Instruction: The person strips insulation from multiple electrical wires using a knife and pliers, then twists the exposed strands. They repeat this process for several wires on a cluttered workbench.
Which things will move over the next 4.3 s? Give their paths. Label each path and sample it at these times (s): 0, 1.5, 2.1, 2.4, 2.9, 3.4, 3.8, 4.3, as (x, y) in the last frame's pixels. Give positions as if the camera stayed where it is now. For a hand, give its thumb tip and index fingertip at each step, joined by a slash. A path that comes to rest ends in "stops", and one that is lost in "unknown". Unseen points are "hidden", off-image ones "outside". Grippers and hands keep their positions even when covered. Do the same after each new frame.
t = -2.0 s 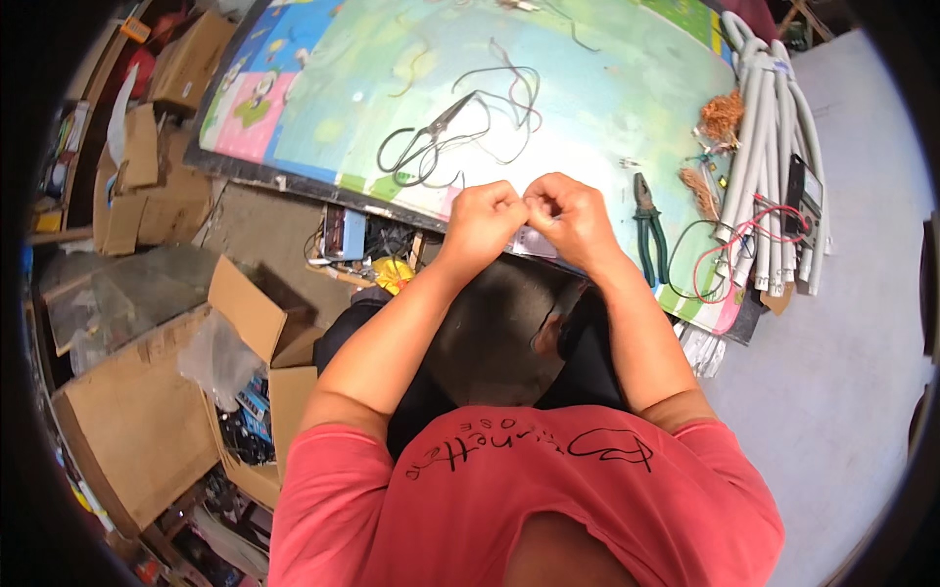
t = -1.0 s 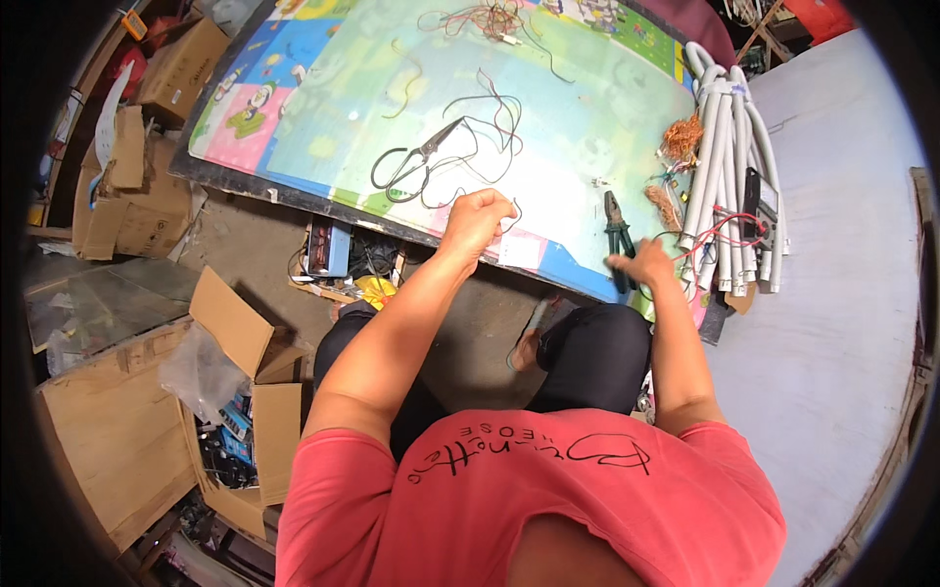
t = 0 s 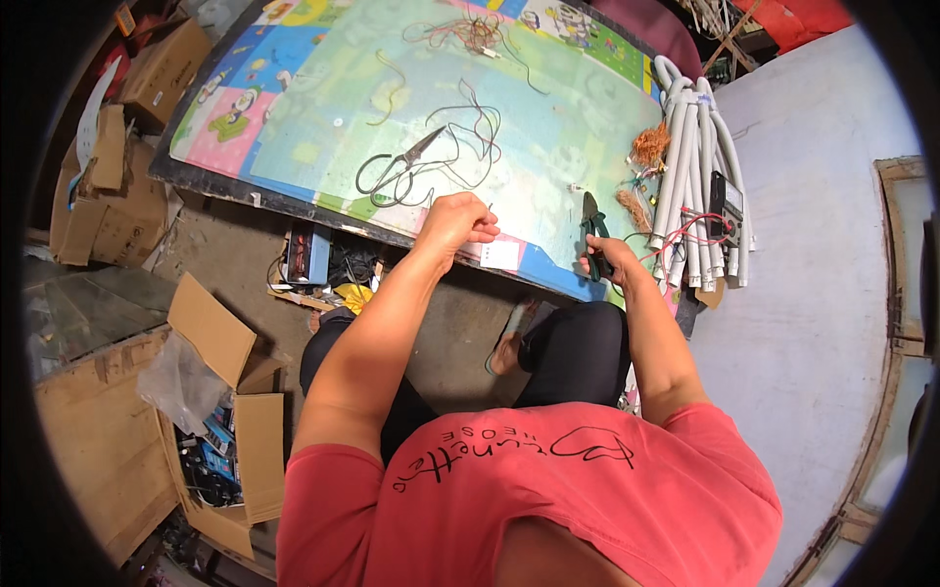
green-handled pliers: (593, 229) (555, 279) (558, 293) (558, 288) (579, 284) (595, 301) (593, 303) (573, 303)
tangled thin black wire: (466, 150) (450, 164) (448, 161) (448, 160) (443, 171) (467, 166) (470, 164) (480, 159)
left hand: (484, 210)/(490, 220) (504, 242)/(495, 249) (520, 251)/(520, 252) (516, 253)/(512, 248) (526, 242)/(512, 246) (522, 251)/(512, 256) (514, 255)/(503, 269) (508, 242)/(506, 250)
right hand: (586, 236)/(586, 248) (592, 304)/(606, 298) (580, 320)/(587, 310) (579, 315)/(589, 308) (604, 314)/(614, 294) (613, 340)/(627, 318) (607, 340)/(620, 319) (584, 343)/(588, 327)

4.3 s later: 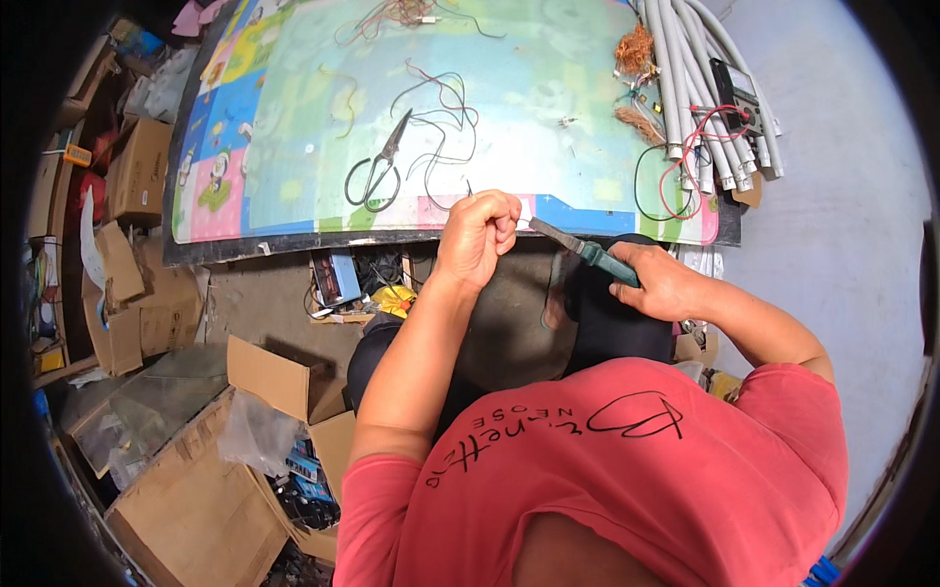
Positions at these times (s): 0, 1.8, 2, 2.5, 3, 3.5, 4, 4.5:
green-handled pliers: (590, 254) (622, 215) (573, 205) (551, 173) (534, 167) (554, 177) stops
left hand: (504, 208)/(504, 218) (409, 182)/(400, 201) (411, 179)/(413, 199) (427, 183)/(427, 187) (455, 191)/(454, 196) (457, 182)/(455, 181) (454, 177)/(453, 187) (472, 196)/(471, 211)
right hand: (617, 290)/(620, 271) (642, 261)/(639, 249) (590, 241)/(583, 240) (556, 205)/(563, 190) (529, 177)/(527, 160) (479, 192)/(479, 190) (481, 187)/(479, 185) (490, 198)/(490, 202)

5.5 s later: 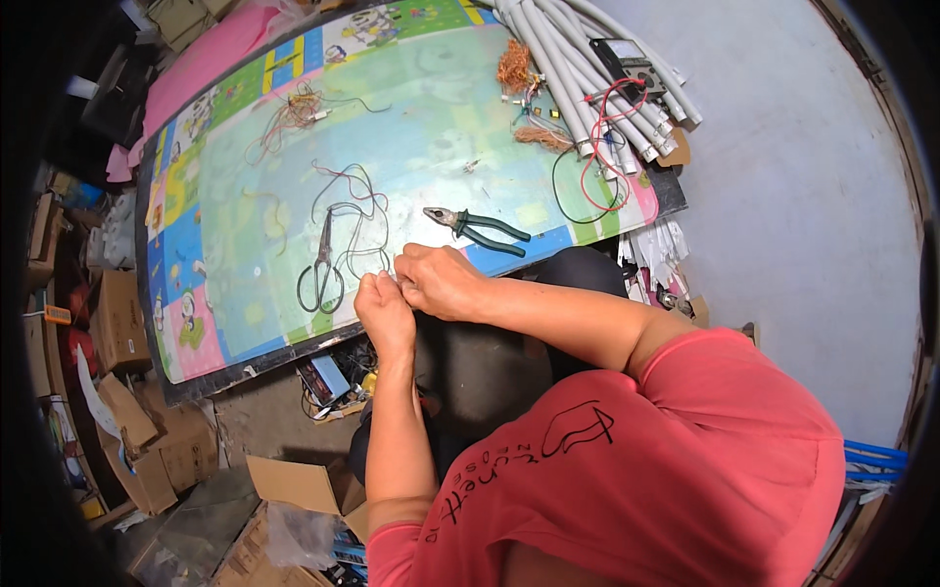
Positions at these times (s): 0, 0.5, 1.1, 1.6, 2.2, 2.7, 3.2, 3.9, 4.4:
tangled thin black wire: (361, 217) (362, 227) (346, 228) (335, 226) (335, 235) (326, 239) stops
left hand: (381, 272)/(389, 295) (385, 278)/(390, 298) (349, 267)/(360, 281) (353, 267)/(363, 283) (370, 270)/(378, 284) (348, 272)/(358, 291) (346, 274)/(357, 292) (353, 272)/(363, 290) (360, 282)/(366, 298)
right hand: (407, 285)/(410, 278) (473, 154)/(479, 150) (402, 274)/(390, 261) (389, 276)/(392, 281) (396, 261)/(401, 268) (412, 225)/(413, 221) (381, 278)/(384, 279) (376, 266)/(387, 275) (417, 159)/(424, 174)

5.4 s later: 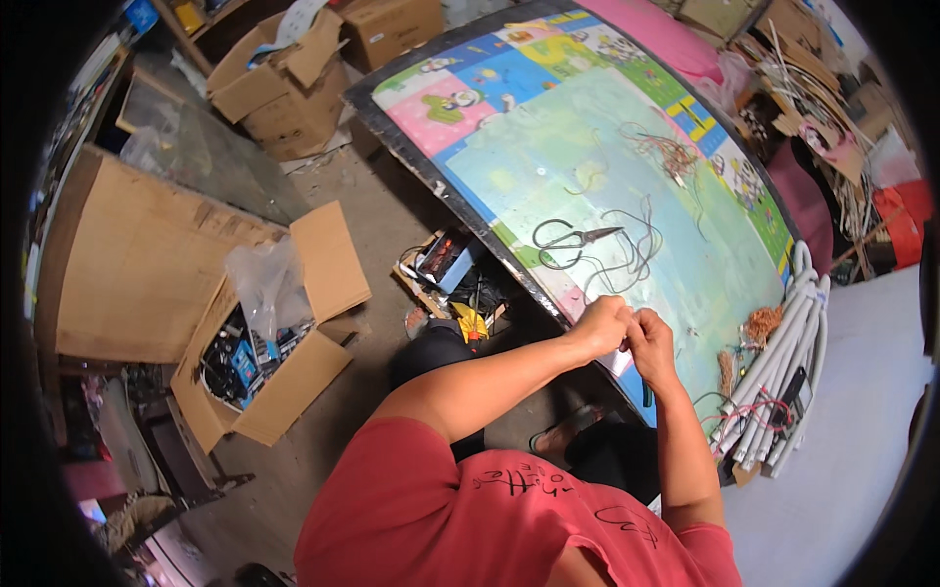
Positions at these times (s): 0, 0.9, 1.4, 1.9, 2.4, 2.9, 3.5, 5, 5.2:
black scissors: (577, 241) (577, 241) (577, 241) (577, 241) (577, 241) (577, 241) (577, 241) (570, 227) (553, 218)
tangled thin black wire: (624, 252) (616, 250) (615, 258) (627, 255) (624, 256) (630, 258) (636, 262) (642, 264) (643, 264)
left hand: (629, 309)/(624, 327) (640, 307)/(629, 323) (637, 306)/(632, 321) (618, 300)/(613, 318) (618, 306)/(613, 319) (621, 326)/(608, 326) (591, 339)/(578, 337) (560, 224)/(549, 213) (548, 203)/(536, 203)
right hand: (625, 322)/(627, 332) (623, 339)/(619, 349) (631, 327)/(640, 339) (627, 329)/(631, 332) (633, 331)/(637, 332) (636, 329)/(638, 329) (601, 339)/(597, 346) (638, 315)/(633, 315) (647, 307)/(643, 309)

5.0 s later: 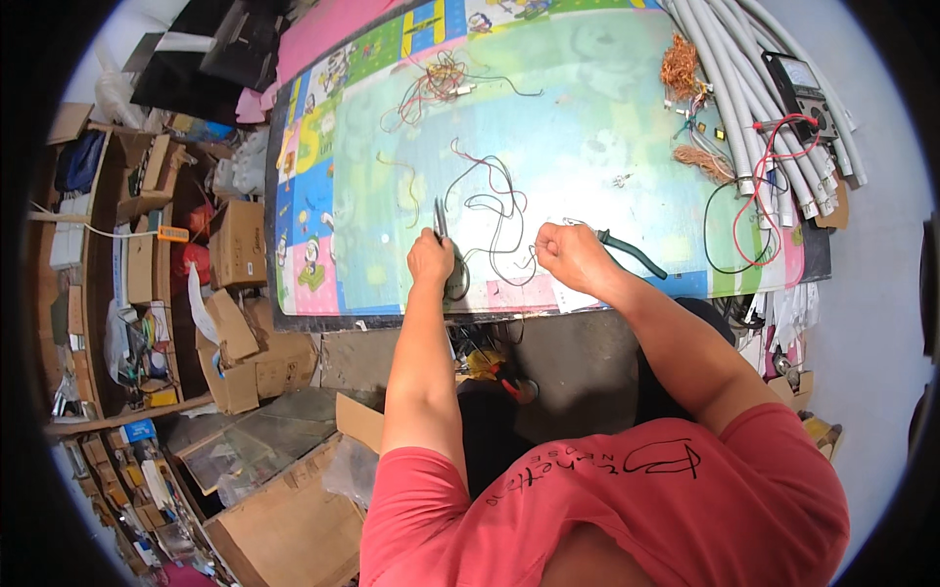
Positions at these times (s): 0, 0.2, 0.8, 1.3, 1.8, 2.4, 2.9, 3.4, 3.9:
black scissors: (444, 242) (422, 258) (356, 322) (517, 307) (515, 288) (527, 331) (504, 300) (505, 302) (497, 308)
tangled thin black wire: (496, 213) (495, 213) (504, 210) (505, 209) (508, 201) (514, 202) (495, 198) (485, 202) (476, 204)
left hand: (446, 239)/(432, 241) (417, 244)/(414, 253) (336, 306)/(342, 307) (502, 270)/(514, 249) (512, 273)/(515, 260) (517, 319)/(521, 319) (499, 279)/(505, 288) (505, 273)/(509, 265) (496, 270)/(498, 266)
right hand: (545, 250)/(545, 251) (542, 235)/(546, 237) (566, 193)/(565, 195) (538, 228)/(536, 225) (539, 243)/(538, 236) (529, 298)/(525, 302) (510, 280)/(511, 281) (514, 273)/(512, 271) (502, 264)/(503, 268)

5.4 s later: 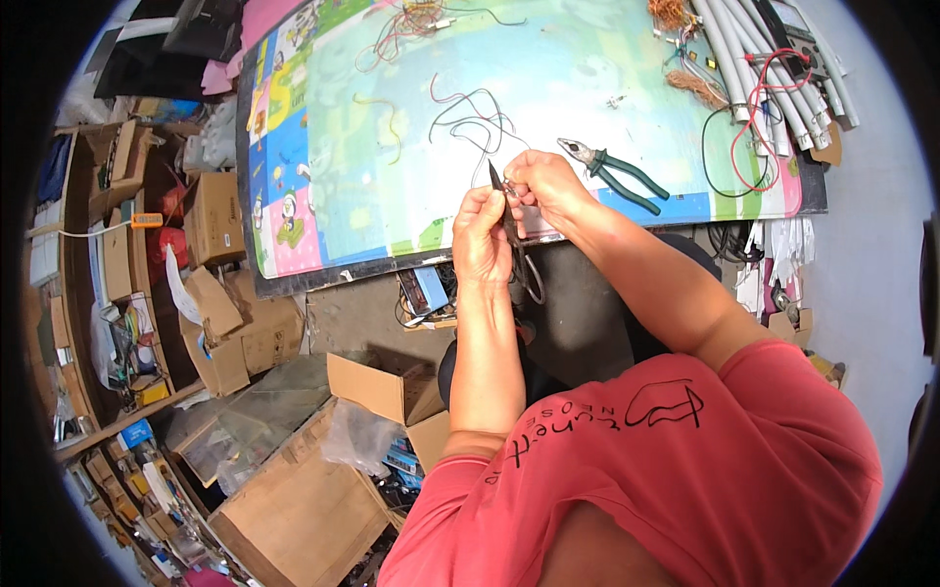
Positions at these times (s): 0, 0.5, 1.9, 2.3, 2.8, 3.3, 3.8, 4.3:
green-handled pliers: (602, 163) (602, 163) (602, 163) (602, 163) (605, 162) (606, 158) (570, 201) (562, 210)
black scissors: (510, 223) (468, 250) (484, 238) (520, 252) (461, 252) (442, 245) (440, 259) (450, 261)
tangled thin black wire: (474, 126) (478, 146) (478, 135) (485, 141) (475, 157) (462, 164) (435, 181) (427, 186)
left hand: (494, 192)/(495, 192) (436, 231)/(445, 217) (471, 205)/(472, 203) (505, 224)/(505, 222) (437, 221)/(449, 215) (419, 205)/(432, 204) (428, 213)/(442, 221) (447, 221)/(459, 229)
right hand: (512, 177)/(507, 175) (546, 119)/(550, 127) (491, 184)/(490, 191) (534, 133)/(532, 138) (611, 193)/(623, 150) (613, 175)/(626, 145) (591, 232)/(596, 227) (587, 241)/(593, 224)

